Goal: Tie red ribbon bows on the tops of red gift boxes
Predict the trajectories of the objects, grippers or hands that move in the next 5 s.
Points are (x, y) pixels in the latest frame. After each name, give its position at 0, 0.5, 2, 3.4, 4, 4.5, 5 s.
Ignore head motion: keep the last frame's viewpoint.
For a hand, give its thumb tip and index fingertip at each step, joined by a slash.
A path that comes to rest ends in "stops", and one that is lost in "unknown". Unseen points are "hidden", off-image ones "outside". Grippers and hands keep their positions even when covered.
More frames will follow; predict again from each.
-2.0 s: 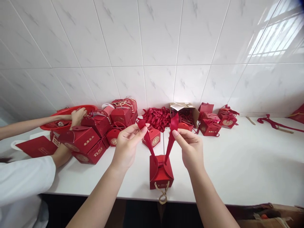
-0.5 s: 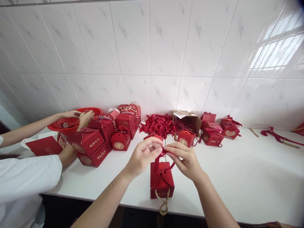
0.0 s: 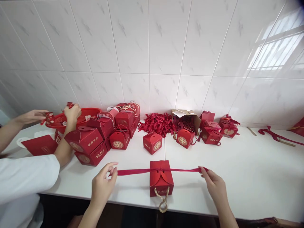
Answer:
red gift box with gold rope handle: (161, 179) (161, 179) (162, 182) (163, 182) (163, 183) (182, 171) (224, 143)
red satin ribbon: (161, 170) (160, 171) (162, 174) (161, 176) (163, 177) (184, 164) (226, 138)
left hand: (121, 166)/(120, 162) (147, 169)/(147, 162) (159, 171)/(163, 174) (153, 171)/(153, 179) (148, 171)/(147, 180) (146, 174)/(144, 167) (118, 156)/(120, 153)
right hand: (199, 167)/(196, 168) (175, 172)/(169, 164) (167, 173)/(164, 175) (176, 174)/(179, 179) (180, 179)/(183, 182) (187, 178)/(195, 157) (169, 144)/(167, 135)

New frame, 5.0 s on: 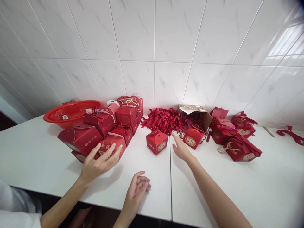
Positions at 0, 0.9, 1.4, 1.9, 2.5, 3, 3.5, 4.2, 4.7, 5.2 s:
small red gift box: (157, 141) (157, 141) (157, 141) (157, 141) (160, 147) (166, 173) (167, 175) (167, 180) (165, 181) (163, 182)
red satin ribbon: hidden (168, 158) (180, 202) (189, 177) (204, 189) (210, 184) (209, 184) (210, 186) (183, 181) (184, 194)
left hand: (118, 159)/(120, 156) (154, 189)/(153, 179) unknown
right hand: (175, 144)/(173, 134) (169, 172)/(166, 174) (212, 200)/(207, 196) (228, 160)/(225, 160) (231, 171)/(227, 180) (179, 172)/(178, 184) (174, 165)/(174, 173) (175, 171)/(175, 180) (179, 162)/(174, 166) (199, 178)/(193, 187)

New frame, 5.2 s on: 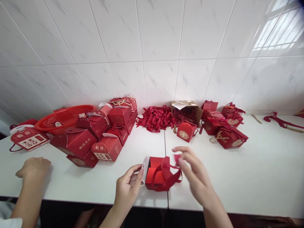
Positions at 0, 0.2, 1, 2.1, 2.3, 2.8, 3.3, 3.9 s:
small red gift box: (157, 174) (156, 182) (156, 182) (160, 182) stops
red satin ribbon: (171, 179) (159, 206) (157, 211) (156, 177) (160, 176) (162, 174) stops
left hand: (143, 171)/(144, 168) (144, 180)/(143, 174) (143, 172)/(142, 179) (149, 172)/(148, 173) (148, 169)/(146, 180) (139, 175)/(141, 178) (142, 191)/(146, 183) (131, 175)/(131, 169)
right hand: (183, 164)/(179, 172) (156, 170)/(157, 183) (152, 174)/(150, 181) (167, 175)/(175, 183) (170, 173)/(180, 179) (177, 168)/(184, 176) (178, 192)/(175, 196) (191, 169)/(190, 167)

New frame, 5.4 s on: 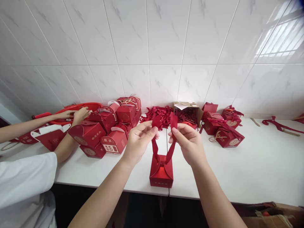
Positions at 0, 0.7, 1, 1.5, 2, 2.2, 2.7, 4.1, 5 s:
red satin ribbon: (165, 161) (161, 145) (162, 143) (163, 161) (161, 162) (162, 162) (165, 165) (165, 166) (162, 164)
left hand: (158, 128)/(159, 121) (157, 138)/(159, 134) (160, 138)/(162, 138) (122, 157)/(126, 156) (152, 159)/(151, 159) (152, 160)/(149, 169) (155, 172)/(154, 179) (157, 165)/(159, 167) (153, 167)/(151, 167)
right hand: (174, 130)/(172, 128) (170, 146)/(160, 146) (170, 145)/(161, 142) (203, 159)/(205, 166) (174, 162)/(173, 157) (174, 159)/(177, 160) (181, 159)/(181, 165) (178, 167)/(178, 168) (175, 182)/(175, 157)

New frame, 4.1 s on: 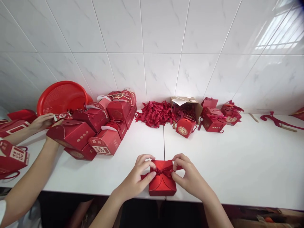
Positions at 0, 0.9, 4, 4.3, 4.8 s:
small red gift box: (162, 178) (157, 178) (281, 124) stops
red satin ribbon: (161, 172) (157, 172) (282, 116) stops
red gift box with red cord handle: (185, 128) (185, 128) (175, 133) (174, 133) (153, 158)
red satin ribbon: hidden hidden (166, 159) (167, 159) (170, 169)
left hand: (153, 171)/(154, 174) (147, 172)/(145, 173) (140, 177)/(144, 170) (150, 177)/(153, 172) (147, 180)/(143, 165)
right hand: (176, 173)/(177, 174) (172, 190)/(172, 161) (186, 133)/(187, 136) (185, 121)/(184, 125) (167, 145)/(164, 150)

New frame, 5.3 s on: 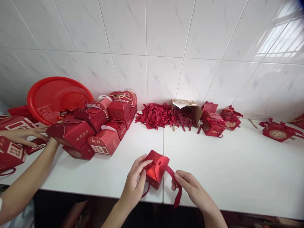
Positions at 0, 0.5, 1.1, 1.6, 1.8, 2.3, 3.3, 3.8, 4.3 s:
red gift box with red cord handle: (155, 169) (157, 170) (157, 170) (154, 169) (155, 169) (156, 178) (159, 177) stops
red satin ribbon: (179, 187) (174, 185) (165, 187) (174, 171) (167, 169) (167, 198) (156, 166) (163, 170) (161, 169)
left hand: (145, 169)/(151, 161) (152, 165)/(159, 158) (149, 159)/(155, 158) (145, 164)/(147, 161) (144, 163)/(146, 160) (144, 168)/(143, 161) (123, 169)/(121, 172) (153, 164)/(149, 165) (146, 164)/(139, 172)
right hand: (175, 173)/(175, 189) (168, 169)/(175, 184) (162, 161)/(159, 153) (249, 189)/(236, 193) (192, 158)/(185, 166) (153, 159)/(152, 167) (172, 163)/(171, 167) (168, 171)/(173, 182) (177, 164)/(184, 167)

